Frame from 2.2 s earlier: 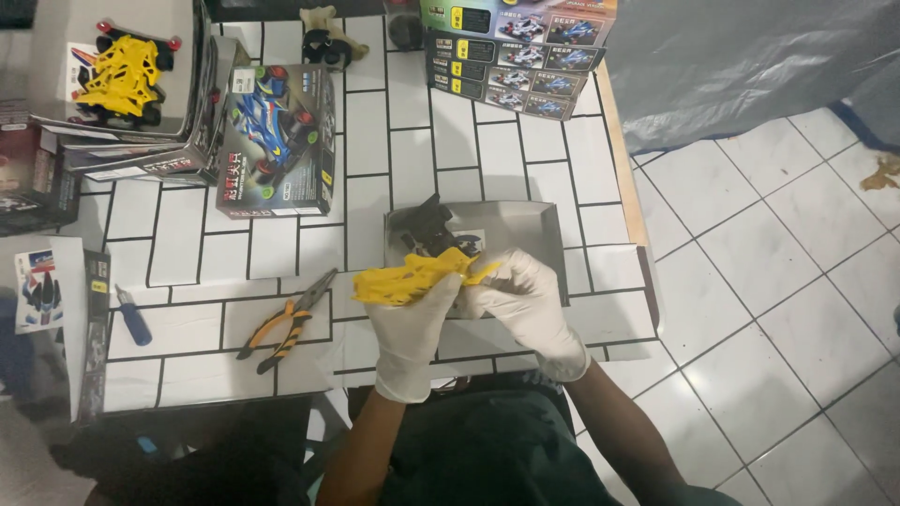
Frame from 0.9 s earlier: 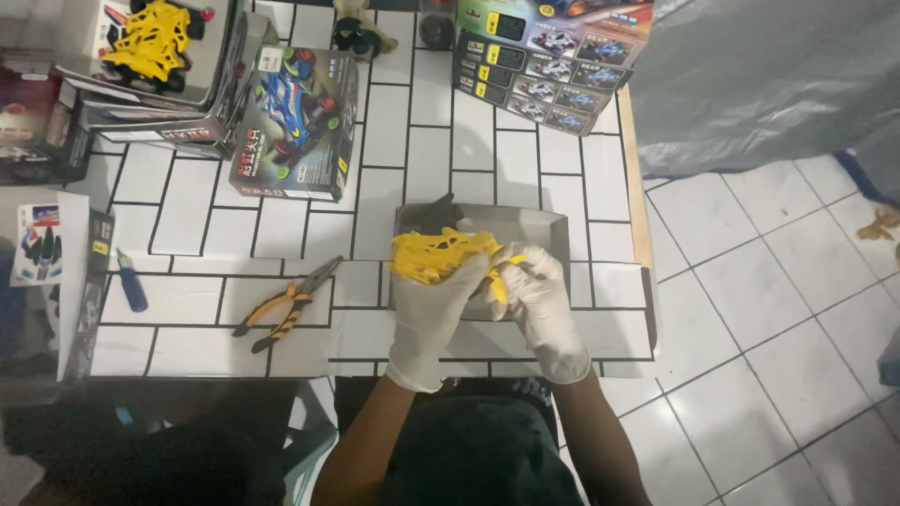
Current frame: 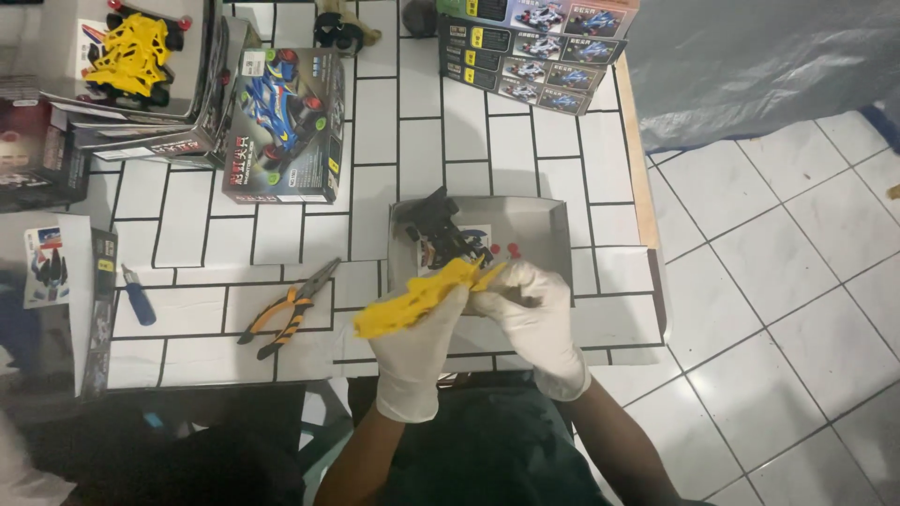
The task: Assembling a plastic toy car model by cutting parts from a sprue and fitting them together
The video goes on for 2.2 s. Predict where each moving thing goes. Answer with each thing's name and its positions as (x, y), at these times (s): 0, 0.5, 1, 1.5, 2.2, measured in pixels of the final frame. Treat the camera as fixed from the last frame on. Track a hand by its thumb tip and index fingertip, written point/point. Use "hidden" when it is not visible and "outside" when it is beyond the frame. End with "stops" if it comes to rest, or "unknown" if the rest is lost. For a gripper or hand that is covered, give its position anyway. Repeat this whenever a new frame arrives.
yellow toy car body shell: (415, 299) (395, 290) (389, 292) (386, 286) (366, 258)
small yellow spoiler piece: (488, 277) (489, 273) (479, 253) (485, 255) hidden
left hand: (436, 301)/(402, 268) (455, 274)/(410, 248) (458, 268)/(421, 259) (459, 257)/(420, 247) (441, 244)/(403, 230)
right hand: (457, 290)/(478, 298) (468, 288)/(477, 269) (462, 266)/(479, 256) (464, 264)/(472, 310) (522, 241)/(515, 251)

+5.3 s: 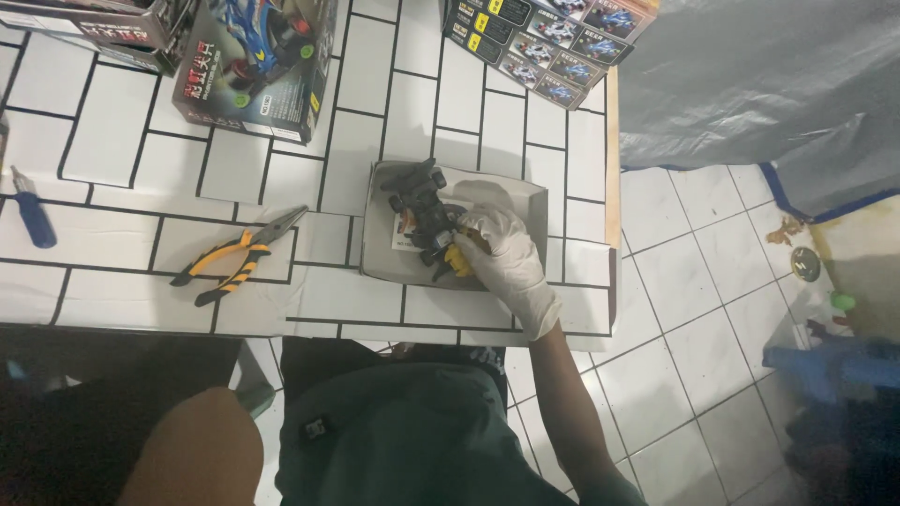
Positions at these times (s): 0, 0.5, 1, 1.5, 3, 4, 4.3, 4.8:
black toy car chassis: (426, 214) (426, 214) (429, 222) (431, 219) (444, 220) (441, 233) (447, 246) (460, 216)
right hand: (456, 240)/(463, 219) (459, 250)/(477, 210) (447, 230)/(443, 220) (448, 223)/(443, 217) (453, 221)/(447, 222) (467, 207)/(479, 156) (470, 198)/(474, 161) (506, 178)/(496, 184)

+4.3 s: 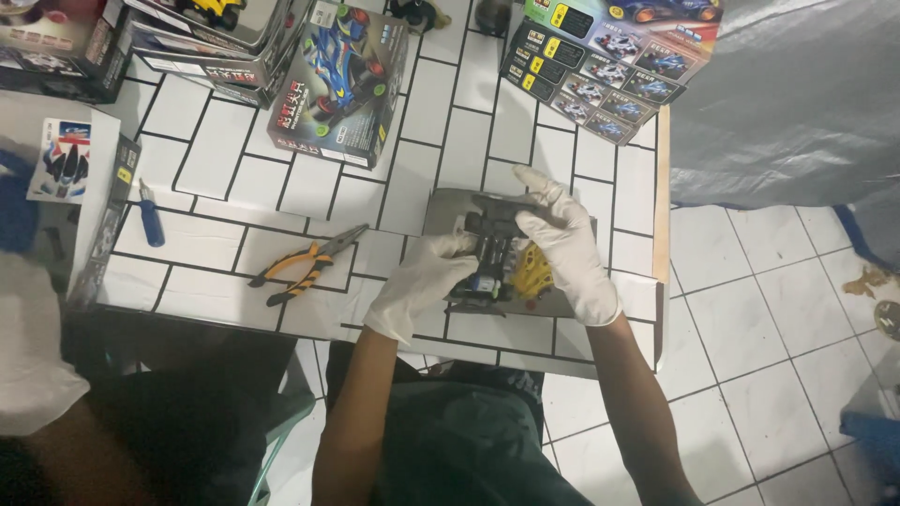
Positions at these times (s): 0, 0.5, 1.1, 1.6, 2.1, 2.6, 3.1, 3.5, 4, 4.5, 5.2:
black toy car chassis: (492, 253) (506, 227) (442, 227) (458, 234) (466, 235) (477, 225) (486, 222) (490, 219) (461, 221) (455, 218) (452, 215)
left hand: (495, 255)/(480, 246) (488, 216)/(497, 195) (449, 244)/(437, 212) (444, 232)/(445, 235) (466, 207)/(465, 224) (482, 180)/(487, 203) (505, 176)/(495, 216) (500, 169)/(491, 204) (467, 169)/(466, 199) (454, 176)/(467, 186) (433, 185)/(449, 189)
right hand: (516, 210)/(522, 177) (551, 193)/(541, 199) (504, 257)/(511, 248) (473, 280)/(480, 269) (462, 292)/(473, 274) (479, 270)/(477, 255) (484, 269)/(475, 254) (489, 280)/(485, 268) (505, 257)/(503, 245) (482, 250)/(489, 233) (495, 242)/(496, 228)

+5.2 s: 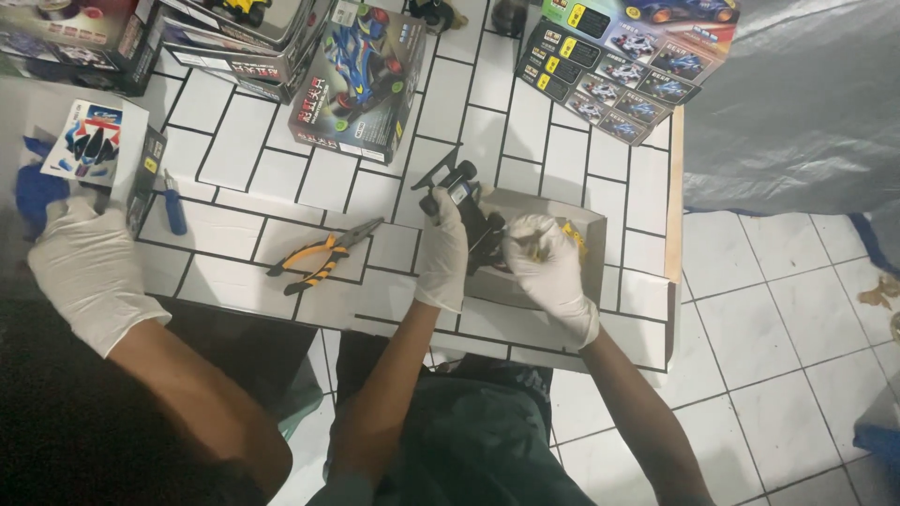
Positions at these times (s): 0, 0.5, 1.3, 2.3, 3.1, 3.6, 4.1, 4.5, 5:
black toy car chassis: (465, 211) (480, 213) (492, 212) (446, 208) (477, 228) (480, 213) stops
thin metal axle: (478, 240) (493, 237) (505, 252) hidden hidden hidden hidden hidden (519, 293)
left hand: (448, 181)/(462, 186) (498, 178)/(485, 193) (501, 241)/(494, 221) (450, 236)/(453, 222) (421, 248)/(437, 237) (521, 244)/(524, 234) (541, 246)/(533, 229) (542, 237)/(543, 239) (545, 235)/(535, 230)
right hand: (507, 238)/(508, 224) (509, 227)/(509, 215) (513, 244)/(515, 233) (588, 230)/(571, 229) (502, 247)/(500, 241) (527, 244)/(537, 225) (527, 249)/(530, 230) (528, 249)/(536, 237) (532, 238)/(536, 231)

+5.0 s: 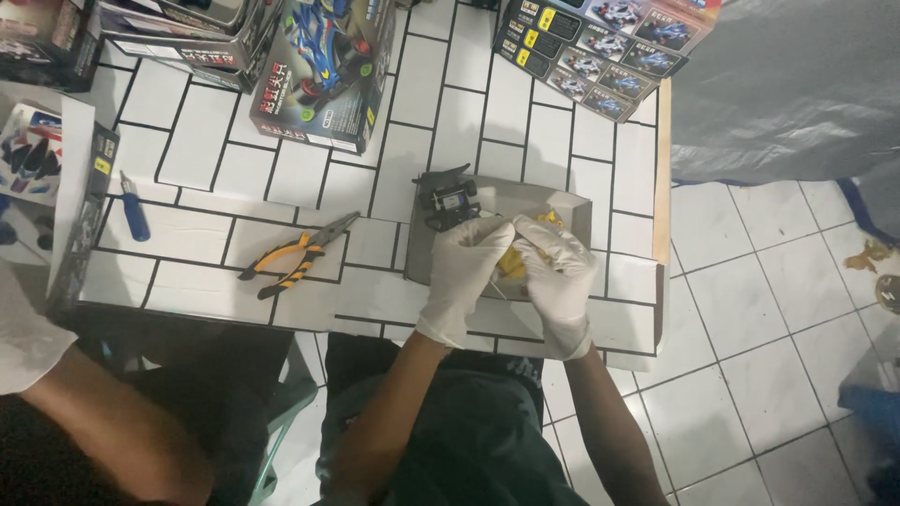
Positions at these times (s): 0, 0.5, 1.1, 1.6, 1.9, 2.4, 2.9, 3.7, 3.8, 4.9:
thin metal axle: (498, 290) (514, 295) hidden hidden hidden hidden (513, 257) hidden hidden hidden
left hand: (522, 228)/(512, 222) (520, 230)/(518, 229) (506, 233)/(510, 239) (510, 227)/(510, 237) (511, 232)/(509, 235) (511, 231)/(508, 229) (518, 202)/(512, 201) (506, 267)/(501, 254) (499, 270)/(494, 256) (483, 216)/(478, 214)
right hand: (508, 231)/(512, 225) (520, 243)/(520, 241) (516, 244)/(516, 238) (523, 240)/(513, 233) (515, 244)/(508, 240) (508, 240)/(507, 240) (521, 231)/(511, 227) (499, 275)/(485, 278) (501, 275)/(486, 280) (487, 243)/(489, 220)

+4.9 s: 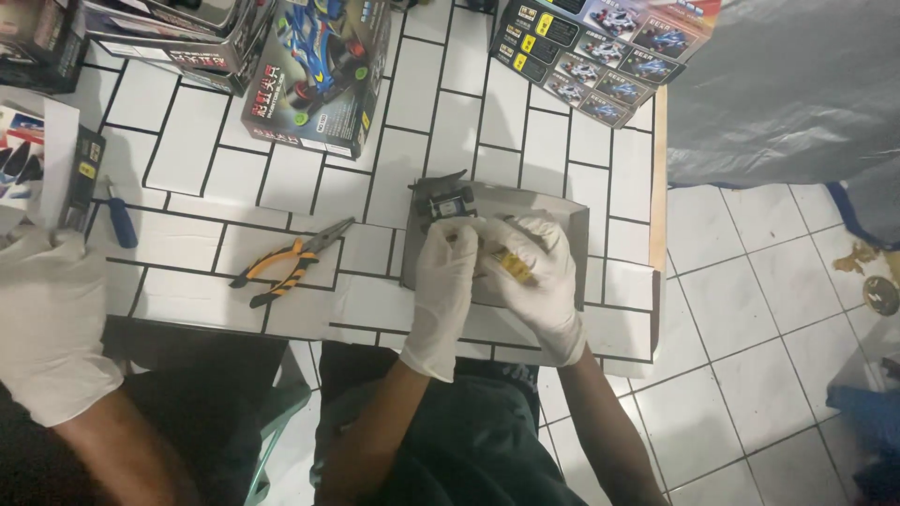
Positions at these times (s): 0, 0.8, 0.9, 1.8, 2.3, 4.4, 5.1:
black toy car chassis: (447, 205) (447, 205) (447, 205) (447, 205) (457, 233) (469, 275) (483, 266)
left hand: (483, 221)/(477, 218) (528, 233)/(510, 232) (528, 235)/(512, 233) (522, 251)/(514, 228) (438, 230)/(425, 229) (451, 227)/(448, 227) (463, 224)/(459, 229)
right hand: (486, 248)/(489, 225) (523, 249)/(522, 258) (526, 251)/(524, 263) (541, 250)/(536, 241) (486, 219)/(479, 199) (566, 237)/(555, 219) (483, 221)/(490, 210)

